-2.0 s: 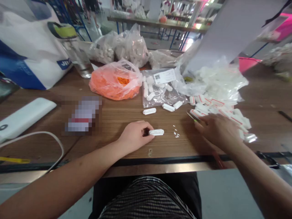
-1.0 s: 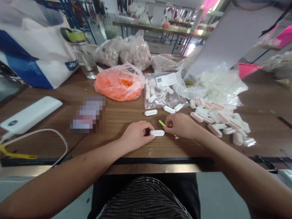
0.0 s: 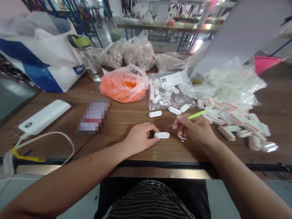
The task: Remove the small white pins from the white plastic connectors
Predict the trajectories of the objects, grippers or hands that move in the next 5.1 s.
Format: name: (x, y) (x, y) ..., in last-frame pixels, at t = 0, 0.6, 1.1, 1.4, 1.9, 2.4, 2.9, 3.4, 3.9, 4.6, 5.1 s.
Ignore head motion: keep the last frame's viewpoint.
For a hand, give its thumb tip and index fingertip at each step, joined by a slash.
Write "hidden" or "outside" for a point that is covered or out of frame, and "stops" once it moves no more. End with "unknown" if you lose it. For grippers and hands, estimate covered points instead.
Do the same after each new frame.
green-handled metal pick: (187, 119) (177, 126) (174, 132) (177, 129) (177, 129) (178, 129) (172, 136) (180, 128) (178, 129) (180, 129) (177, 131)
right hand: (176, 115)/(174, 123) (167, 118)/(166, 132) (164, 124)/(164, 137) (167, 121)/(165, 135) (166, 121)/(164, 136) (167, 119)/(165, 135) (162, 128)/(165, 141) (168, 119)/(167, 135) (168, 120)/(165, 135) (168, 120)/(166, 136) (166, 122)/(166, 137)

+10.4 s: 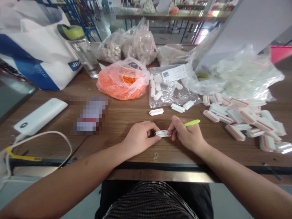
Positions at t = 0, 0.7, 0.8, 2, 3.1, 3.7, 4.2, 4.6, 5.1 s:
green-handled metal pick: (183, 126) (182, 126) (182, 127) (182, 131) (190, 125) (186, 126) (188, 126) (189, 125) (186, 126)
right hand: (171, 116)/(169, 133) (171, 117)/(169, 133) (171, 117)/(170, 133) (171, 122)/(170, 137) (178, 115)/(174, 131) (174, 116)/(172, 132) stops

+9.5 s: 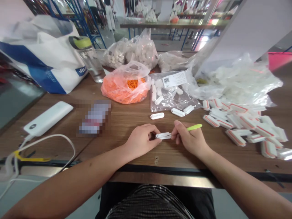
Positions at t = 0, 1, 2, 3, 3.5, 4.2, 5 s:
right hand: (173, 120)/(174, 136) (173, 123)/(173, 137) (173, 122)/(171, 138) (180, 119)/(174, 135) (177, 119)/(174, 135) (175, 121)/(172, 136) (180, 116)/(177, 130)

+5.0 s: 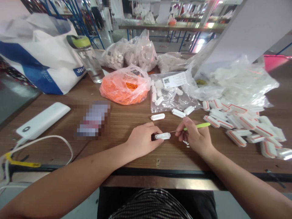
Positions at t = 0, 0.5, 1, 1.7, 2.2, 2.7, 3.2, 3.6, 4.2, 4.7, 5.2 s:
green-handled metal pick: (190, 128) (187, 129) (186, 128) (186, 132) (186, 130) (188, 130) (187, 133) (187, 130) (186, 131) (187, 131) (190, 129)
right hand: (181, 117)/(178, 131) (179, 118)/(175, 134) (176, 118)/(175, 133) (177, 121)/(174, 136) (176, 120)/(174, 136) (179, 119)/(175, 135) (178, 123)/(173, 138) (178, 120)/(175, 136) (178, 120)/(174, 136) (179, 120)/(174, 135) (180, 118)/(177, 133)

